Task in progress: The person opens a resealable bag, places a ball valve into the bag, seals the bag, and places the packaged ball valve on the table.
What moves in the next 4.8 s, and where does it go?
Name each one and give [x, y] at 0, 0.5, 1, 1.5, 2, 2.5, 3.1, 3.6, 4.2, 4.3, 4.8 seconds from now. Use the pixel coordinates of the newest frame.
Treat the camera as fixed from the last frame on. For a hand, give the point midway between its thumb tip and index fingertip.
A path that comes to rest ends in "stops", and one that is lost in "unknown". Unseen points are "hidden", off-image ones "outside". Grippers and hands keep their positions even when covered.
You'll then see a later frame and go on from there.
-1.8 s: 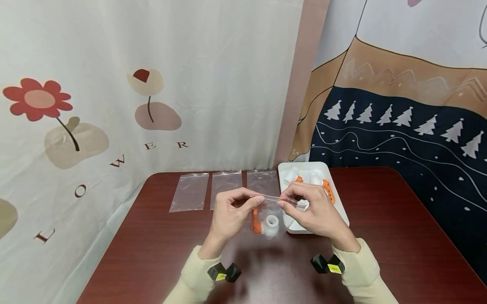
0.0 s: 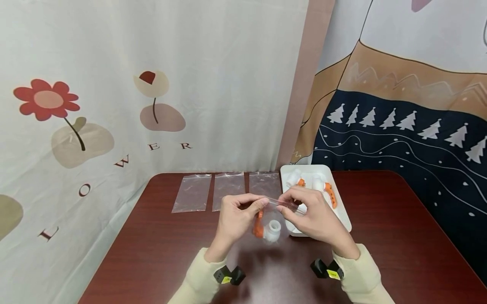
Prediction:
clear zip bag containing a white and orange ball valve: [272, 225] [274, 229] [274, 229] [270, 225] [266, 221] [263, 215] [264, 215] [266, 215] [271, 213] [271, 213] [276, 208]
left hand: [262, 202] [269, 203] [268, 204] [261, 199] [254, 195] [246, 190] [246, 190] [248, 190] [249, 188] [249, 188] [257, 194]
right hand: [272, 209] [268, 208] [270, 209] [272, 208] [276, 206] [285, 203] [284, 203] [267, 208] [269, 205] [269, 204] [275, 196]

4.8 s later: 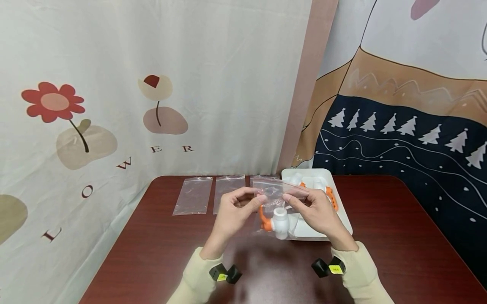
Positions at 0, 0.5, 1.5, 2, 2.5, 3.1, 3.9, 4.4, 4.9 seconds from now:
clear zip bag containing a white and orange ball valve: [277, 211] [279, 210] [243, 205] [220, 209] [191, 218] [159, 242] [153, 245] [150, 246] [152, 255]
left hand: [258, 197] [260, 201] [219, 193] [194, 200] [169, 209] [145, 232] [138, 239] [137, 234] [159, 205]
right hand: [276, 199] [278, 198] [293, 222] [304, 236] stops

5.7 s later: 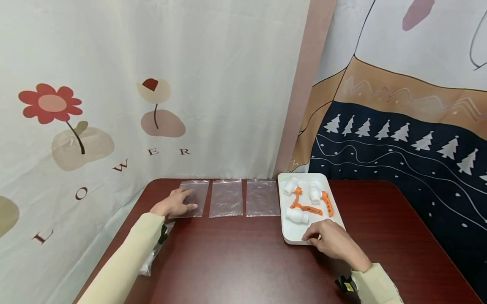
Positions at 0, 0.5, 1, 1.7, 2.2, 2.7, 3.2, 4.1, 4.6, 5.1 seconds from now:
empty clear zip bag: [191, 198] [192, 200] [191, 205] [192, 205] [194, 204] [194, 204] [194, 204] [188, 192] [191, 190] [204, 191]
left hand: [187, 199] [190, 205] [190, 211] [181, 191] [181, 190] [178, 192] [175, 191] [173, 176] [177, 173] [189, 176]

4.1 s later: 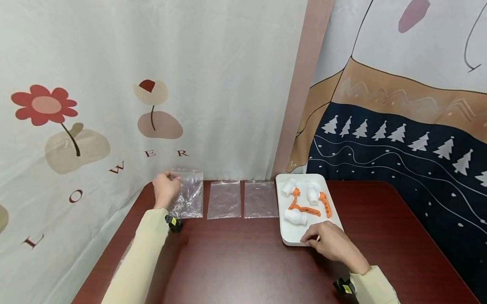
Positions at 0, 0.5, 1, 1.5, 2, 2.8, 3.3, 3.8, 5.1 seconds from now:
empty clear zip bag: [186, 194] [189, 193] [203, 194] [220, 207] [236, 215] [259, 231] [261, 236] [260, 235] [274, 228]
left hand: [171, 178] [174, 175] [187, 178] [205, 188] [222, 196] [252, 211] [258, 218] [257, 216] [265, 225]
right hand: [299, 243] [299, 243] [299, 244] [299, 245] [294, 240] [273, 215] [268, 218] [270, 223] [264, 229]

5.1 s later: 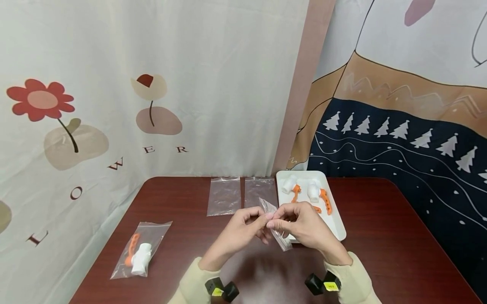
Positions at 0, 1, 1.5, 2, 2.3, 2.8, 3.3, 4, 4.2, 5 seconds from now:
empty clear zip bag: [275, 225] [272, 228] [271, 229] [270, 226] [263, 223] [260, 225] [263, 222] [261, 227] [258, 226] [251, 221]
left hand: [266, 223] [264, 226] [261, 226] [250, 228] [236, 227] [230, 224] [246, 213] [250, 208] [247, 206] [238, 200]
right hand: [264, 227] [263, 225] [264, 227] [269, 224] [275, 221] [274, 223] [275, 219] [271, 218] [266, 218] [279, 199]

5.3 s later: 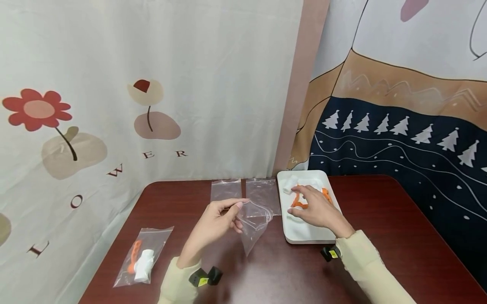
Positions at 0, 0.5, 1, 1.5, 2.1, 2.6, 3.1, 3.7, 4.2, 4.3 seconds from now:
white ball valve with orange handle: [296, 213] [296, 213] [295, 213] [298, 213] [300, 208] [297, 202] [292, 199] [289, 197] [289, 201] [288, 203]
right hand: [284, 201] [287, 213] [288, 216] [289, 216] [290, 209] [291, 202] [285, 198] [282, 195] [284, 197] [283, 199]

